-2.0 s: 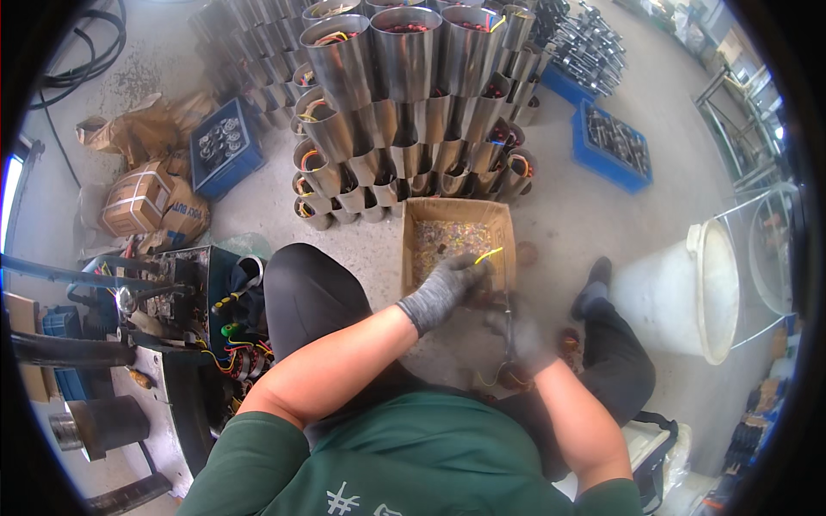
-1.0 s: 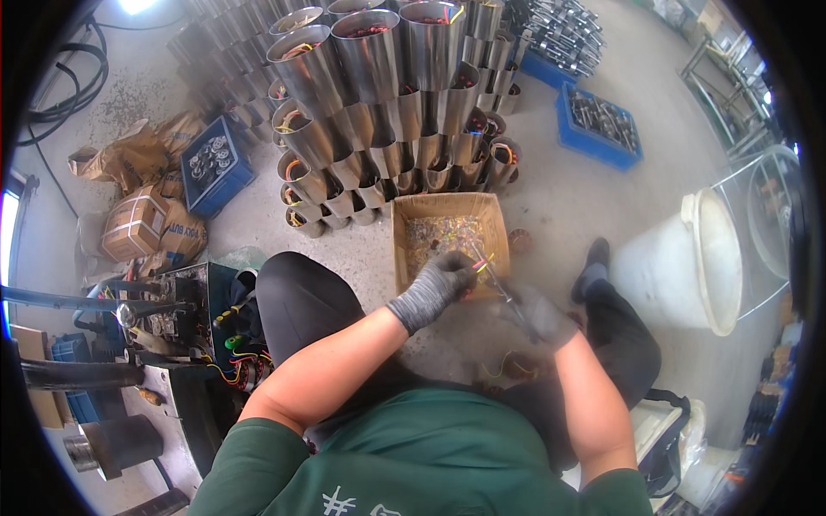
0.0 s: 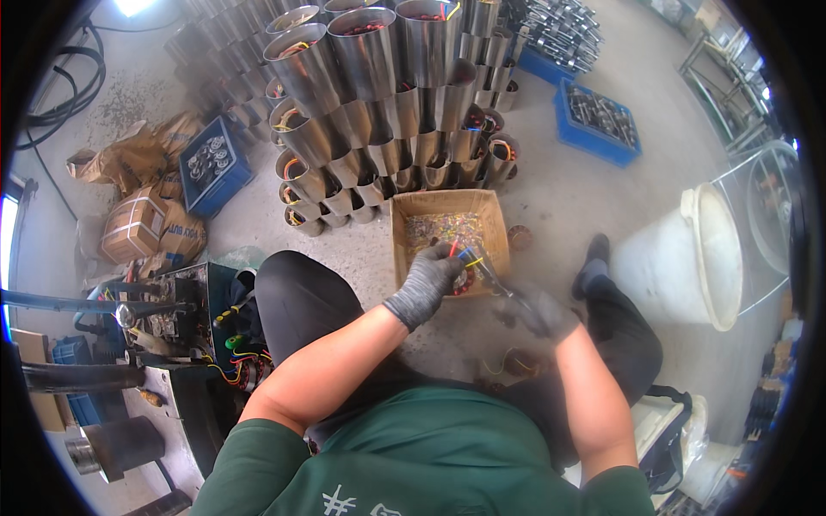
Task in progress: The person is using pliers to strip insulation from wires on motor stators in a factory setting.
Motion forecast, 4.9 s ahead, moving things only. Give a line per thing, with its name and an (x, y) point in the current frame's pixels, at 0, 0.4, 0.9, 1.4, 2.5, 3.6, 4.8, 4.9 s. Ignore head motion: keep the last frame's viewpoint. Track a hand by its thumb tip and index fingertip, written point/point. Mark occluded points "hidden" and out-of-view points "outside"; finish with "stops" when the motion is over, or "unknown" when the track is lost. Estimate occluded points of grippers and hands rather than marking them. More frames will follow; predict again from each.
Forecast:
metal scissors: (497, 284) (493, 279) (497, 295) (516, 277) (575, 286) (543, 271) (524, 234) (529, 238)
motor stator with colored wires: (458, 279) (455, 278) (453, 277) (442, 268) hidden hidden hidden hidden
left hand: (464, 262)/(471, 255) (463, 261)/(468, 256) (466, 270)/(470, 265) (450, 244)/(454, 239) (291, 386)/(301, 383) (397, 213)/(397, 193) (471, 250)/(476, 243) (468, 250)/(473, 247)
right hand: (496, 300)/(485, 287) (492, 299)/(487, 289) (486, 292)/(481, 279) (517, 275)/(509, 272) (566, 290)/(571, 290) (533, 277)/(535, 284) (524, 241)/(511, 236) (543, 240)/(521, 234)

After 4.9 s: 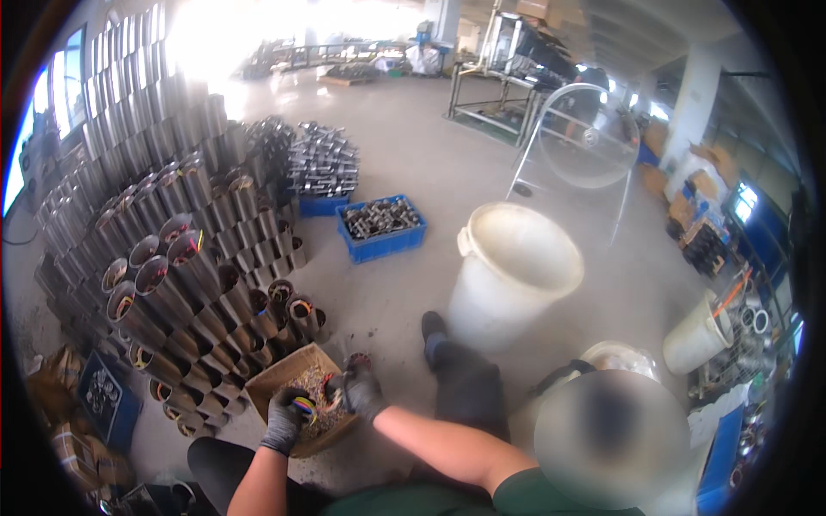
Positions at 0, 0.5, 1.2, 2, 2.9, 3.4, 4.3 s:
metal scissors: (346, 365) (355, 387) (319, 409) (326, 409) (337, 418) (339, 421) (408, 372)
motor stator with colored wires: (332, 392) (318, 413) (295, 413) (303, 422) (304, 424) (308, 423) (210, 395)
left hand: (306, 400)/(308, 395) (308, 398)/(315, 405) (279, 391)/(284, 392) (304, 405)/(304, 404) (303, 406)/(306, 409) (306, 407)/(309, 406) (195, 410)/(187, 400)
right hand: (358, 360)/(338, 366) (345, 395)/(349, 387) (312, 416)/(312, 414) (328, 407)/(326, 413) (331, 430)/(335, 420) (328, 430)/(332, 420) (393, 376)/(401, 378)

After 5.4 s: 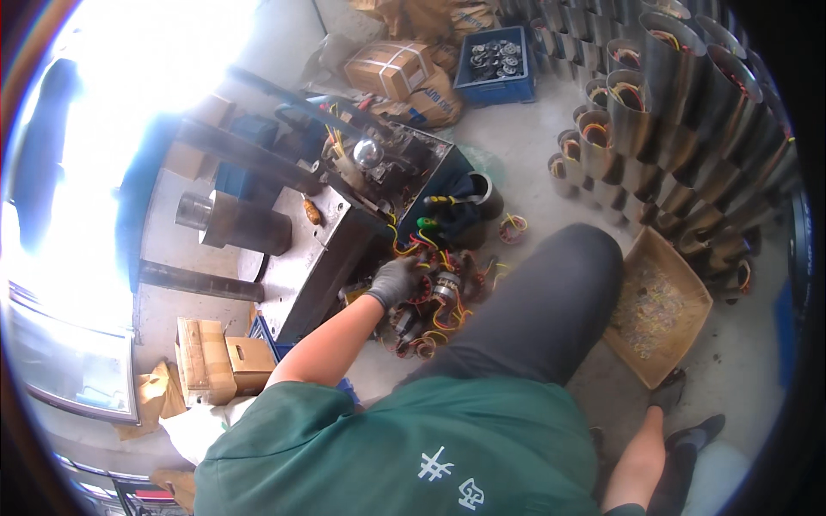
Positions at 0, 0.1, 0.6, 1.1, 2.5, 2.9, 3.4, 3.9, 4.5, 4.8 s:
metal scissors: hidden hidden (719, 384) (714, 416) (677, 368) (685, 375) (685, 382) (672, 392) (649, 393) (649, 382)
motor stator with colored wires: hidden hidden (709, 365) (690, 395) (645, 377) (651, 378) (652, 381) (649, 368) (645, 344) (638, 350)
left hand: (420, 276)/(419, 259) (422, 281)/(422, 256) (639, 277)/(652, 259) (675, 382)/(693, 344) (668, 374)/(660, 374) (671, 341)/(660, 351) (671, 363)/(669, 364) (674, 347)/(669, 354) (670, 334)/(668, 335) (664, 343)/(666, 342)
right hand: (682, 374)/(679, 364) (681, 378)/(678, 369) (722, 359)/(717, 354) (708, 399)/(706, 377) (665, 373)/(678, 366) (655, 376)/(674, 364) (664, 375)/(681, 368) (664, 379)/(674, 372) (642, 384)/(648, 374) (639, 374)/(643, 363)

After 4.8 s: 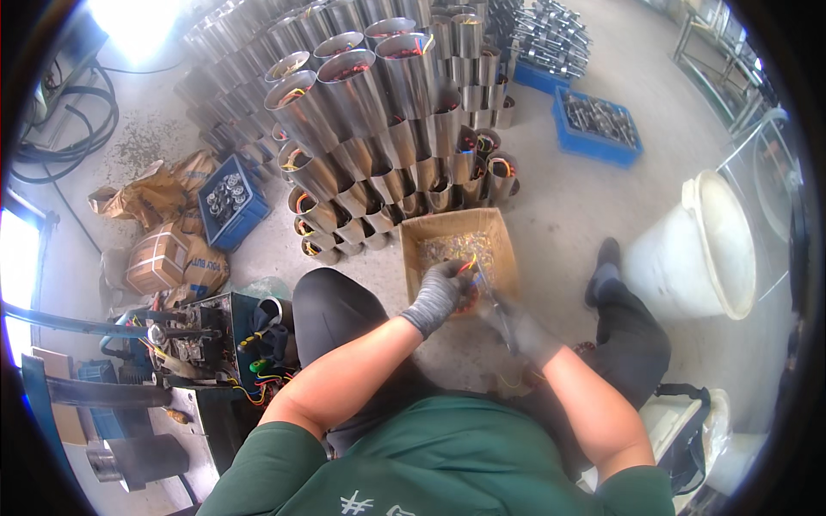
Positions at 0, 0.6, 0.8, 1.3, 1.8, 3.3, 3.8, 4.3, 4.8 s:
metal scissors: (494, 302) (514, 298) (516, 293) (497, 309) (515, 298) (675, 238) hidden hidden hidden
motor stator with colored wires: (462, 297) (458, 296) (455, 300) (460, 300) (461, 300) (427, 247) (267, 270) hidden hidden
left hand: (474, 273)/(477, 270) (467, 288)/(474, 279) (467, 284)/(472, 277) (474, 280)/(476, 279) (470, 280)/(472, 278) (390, 230)/(388, 222) (213, 260)/(200, 244) (239, 377)/(244, 372) (261, 412)/(262, 411)
right hand: (477, 308)/(477, 299) (510, 297)/(507, 297) (506, 300)/(504, 292) (483, 317)/(488, 301) (512, 284)/(506, 281) (651, 260)/(660, 241) (561, 403)/(573, 403) (542, 385)/(552, 388) (560, 347)/(566, 348)

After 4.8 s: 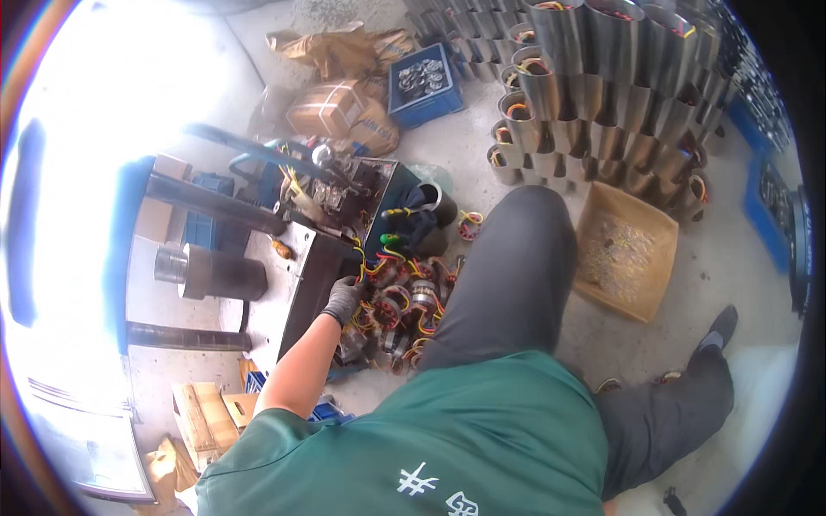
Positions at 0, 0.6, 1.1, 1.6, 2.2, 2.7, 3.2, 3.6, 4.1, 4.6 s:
motor stator with colored wires: hidden (610, 391) (610, 391) (610, 391) (622, 365) (651, 328) stops
motor stator with colored wires: hidden (634, 385) (634, 385) (634, 385) (646, 357) (669, 320) stops
motor stator with colored wires: hidden hidden (577, 404) (577, 404) (577, 404) (577, 413) (638, 335) (672, 350) (679, 349) (679, 356)
left hand: (366, 283)/(367, 282) (383, 285)/(387, 283) (416, 311)/(414, 305) (415, 309)/(419, 301) (416, 211)/(416, 201) (593, 171)/(595, 150) (600, 181)/(598, 171) (604, 189)/(603, 184) (606, 204)/(610, 199) (604, 223)/(610, 217)
right hand: (641, 391)/(643, 397) (662, 433)/(660, 434) unknown

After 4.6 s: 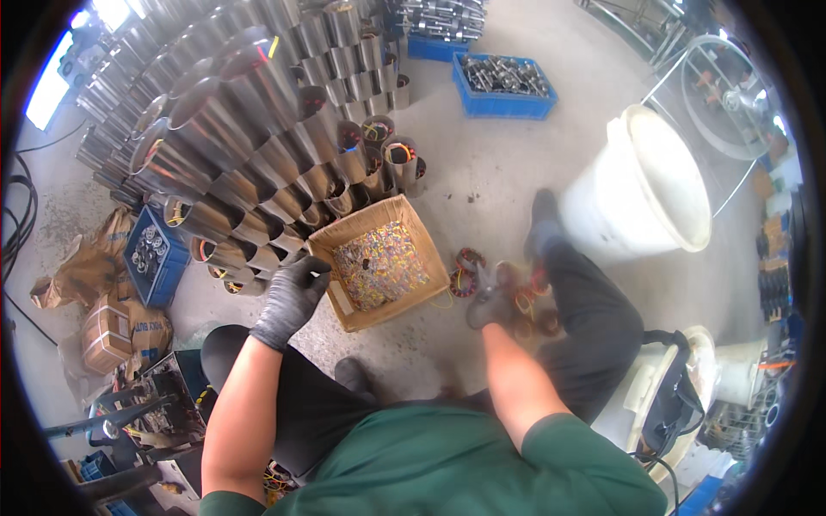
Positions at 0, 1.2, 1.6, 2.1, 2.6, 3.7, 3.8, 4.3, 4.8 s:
metal scissors: hidden (449, 305) (419, 266) (472, 262) (482, 224) (403, 222) (416, 238) (432, 241) (529, 190)
motor stator with colored wires: (502, 279) (295, 447) (276, 410) (354, 392) (365, 365) (380, 265) (383, 252) (391, 241) (487, 183)
left hand: (324, 279)/(325, 270) (431, 339)/(435, 310) (408, 314)/(397, 284) (402, 311)/(404, 291) (393, 302)/(393, 291) (378, 276)/(363, 238) (393, 258)/(373, 220) (393, 277)/(384, 273) (345, 275)/(338, 270)
right hand: (485, 294)/(498, 291) (429, 295)/(411, 278) (391, 268)/(391, 249) (441, 277)/(466, 262) (450, 249)/(471, 241) (401, 231)/(418, 218) (409, 235)/(418, 229) (412, 249)/(431, 230) (499, 183)/(510, 185)

